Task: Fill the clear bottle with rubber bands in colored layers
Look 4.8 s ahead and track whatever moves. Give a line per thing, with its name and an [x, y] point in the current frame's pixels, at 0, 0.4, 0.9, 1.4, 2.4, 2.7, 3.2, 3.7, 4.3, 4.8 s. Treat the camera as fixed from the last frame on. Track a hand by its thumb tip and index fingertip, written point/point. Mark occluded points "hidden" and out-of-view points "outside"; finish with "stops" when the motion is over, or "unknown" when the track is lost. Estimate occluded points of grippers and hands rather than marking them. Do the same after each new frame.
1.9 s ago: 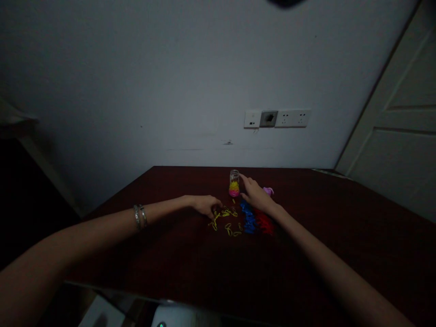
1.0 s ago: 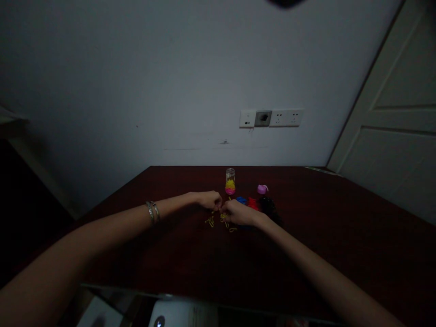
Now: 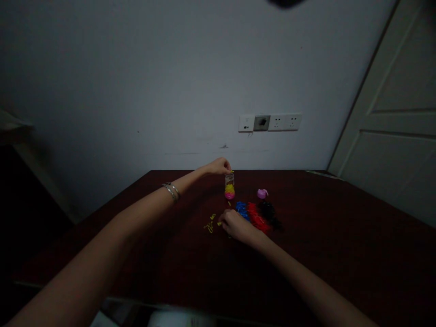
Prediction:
bunch of yellow rubber bands: [219, 223] [220, 223] [220, 224] [223, 208] [230, 172] hidden hidden hidden hidden hidden
yellow rubber band: [229, 203] [229, 203] [229, 203] [229, 203] [229, 203] [229, 203] [229, 203] [229, 203] [232, 192] [234, 182]
left hand: [228, 174]/[229, 175] [228, 175]/[228, 176] [209, 172]/[212, 174] [203, 186]/[206, 188] [205, 187]/[208, 191] [205, 188]/[207, 191] [205, 187]/[208, 191] [213, 191]/[214, 193] [228, 206]/[229, 206] [234, 184]/[234, 183]
right hand: [225, 223]/[220, 227] [225, 224]/[222, 228] [226, 222]/[220, 224] [226, 207]/[222, 206] [232, 170]/[225, 160] [232, 170]/[224, 159] [236, 167]/[229, 158] [275, 192]/[270, 185] [285, 203]/[281, 197] [285, 204]/[280, 199]

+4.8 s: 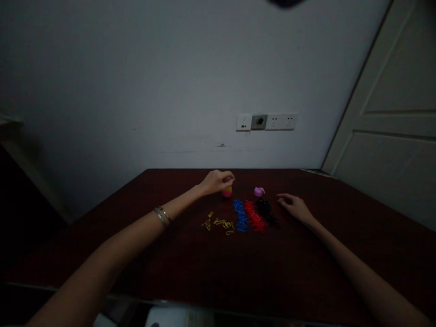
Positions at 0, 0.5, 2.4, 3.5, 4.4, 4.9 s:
yellow rubber band: [232, 180] [226, 168] hidden hidden hidden hidden
bunch of yellow rubber bands: [228, 224] [228, 224] [224, 224] [227, 169] [228, 182] hidden
left hand: [231, 182]/[232, 181] [227, 166]/[226, 167] unknown
right hand: [281, 201]/[276, 197] [280, 202]/[275, 198] [230, 227]/[225, 225] [229, 169]/[226, 169] [230, 170]/[227, 170] [242, 185]/[239, 186]

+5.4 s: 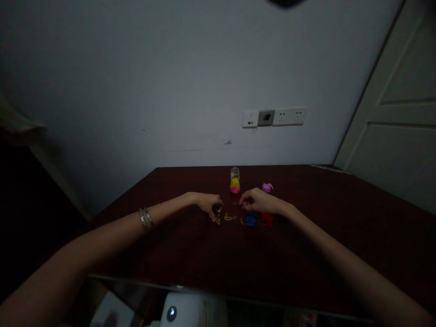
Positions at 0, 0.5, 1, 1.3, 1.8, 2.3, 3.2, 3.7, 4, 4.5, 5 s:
bunch of yellow rubber bands: [219, 214] [219, 216] [221, 211] [225, 172] [234, 167] [235, 173] hidden hidden hidden hidden hidden
left hand: [214, 223]/[223, 211] [215, 217]/[220, 217] [214, 210]/[218, 211] [220, 175]/[224, 176] [231, 167]/[233, 168] [233, 167]/[234, 168] [209, 217]/[212, 218] [217, 217]/[219, 218] [219, 214]/[221, 214] [218, 182]/[219, 184] [215, 182]/[217, 186]
right hand: [247, 208]/[240, 208] [265, 202]/[261, 201] [273, 201]/[269, 201] [275, 198]/[271, 198] [274, 200]/[269, 199] [274, 200]/[269, 199] [245, 219]/[238, 219] [238, 217]/[231, 219] [232, 214]/[226, 214] [230, 223]/[229, 220] [232, 217]/[227, 219]

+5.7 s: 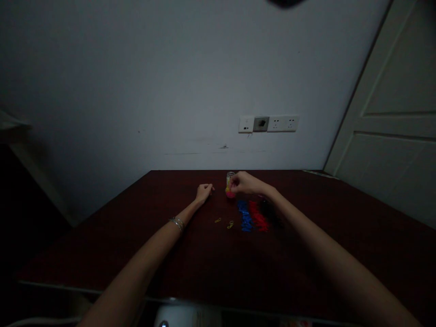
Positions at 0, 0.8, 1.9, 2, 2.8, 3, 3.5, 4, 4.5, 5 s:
bunch of yellow rubber bands: [230, 186] [231, 173] hidden hidden hidden hidden hidden hidden hidden hidden
bunch of yellow rubber bands: [230, 224] [230, 224] [230, 224] [230, 224] [229, 224] [229, 226] [230, 223] [228, 202] [229, 171] [230, 175]
left hand: [212, 185]/[214, 190] [212, 185]/[214, 191] [216, 222]/[216, 220] [215, 222]/[216, 221] [232, 221]/[231, 218] [232, 229]/[231, 222] [228, 224]/[230, 225] [224, 204]/[226, 205] [227, 169]/[228, 171] [228, 173]/[229, 172]
right hand: [233, 191]/[229, 191] [233, 173]/[230, 172] [266, 194]/[265, 196] [270, 195]/[268, 198] [303, 212]/[301, 214] [305, 213]/[303, 214] [307, 214]/[304, 214] stops

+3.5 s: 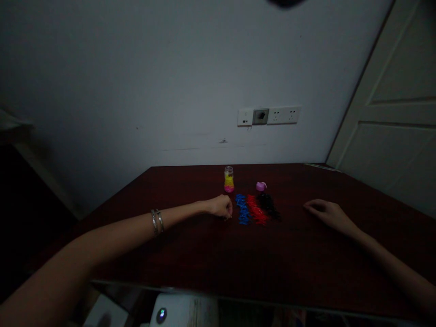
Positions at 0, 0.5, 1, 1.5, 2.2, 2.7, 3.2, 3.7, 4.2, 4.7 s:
clear bottle: [229, 179] [229, 179] [229, 179] [229, 179] [229, 180] [230, 179] [244, 177] [246, 179] stops
bunch of yellow rubber bands: [228, 217] [226, 196] [228, 166] [229, 170] hidden hidden hidden hidden hidden hidden
left hand: [227, 218]/[229, 219] [222, 199]/[224, 200] [225, 164]/[227, 165] [227, 167]/[228, 167] [229, 178]/[228, 171] [234, 183]/[233, 180] [250, 181]/[248, 179] [251, 185]/[250, 182] [231, 183]/[234, 177] [223, 179]/[227, 177]
right hand: [306, 208]/[304, 207] [307, 208]/[304, 207] [307, 208]/[305, 208] [308, 209]/[304, 208] [307, 209]/[304, 208] [307, 209]/[304, 208] [308, 209]/[305, 208] [308, 208]/[305, 208] [304, 204]/[301, 203] [250, 225]/[243, 214]

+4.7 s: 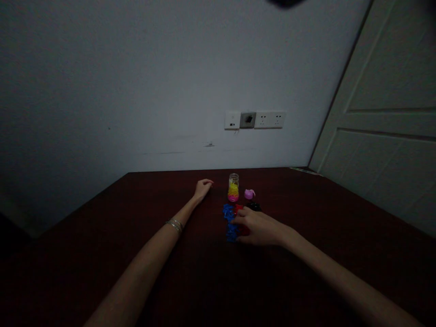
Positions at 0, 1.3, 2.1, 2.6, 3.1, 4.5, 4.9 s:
bunch of blue rubber bands: hidden [223, 220] [225, 195] [227, 169] [227, 173] [228, 184] [228, 184]
left hand: [210, 186]/[214, 184] [236, 195]/[235, 181] [230, 196]/[232, 191] [231, 195]/[232, 191] [231, 195]/[232, 191] [216, 202]/[217, 202] [217, 209]/[217, 209]
right hand: [239, 242]/[231, 228] [225, 223]/[221, 222] [226, 199]/[222, 198] [229, 170]/[226, 170] [229, 173]/[225, 172] [246, 201]/[238, 202] [244, 195]/[238, 195]

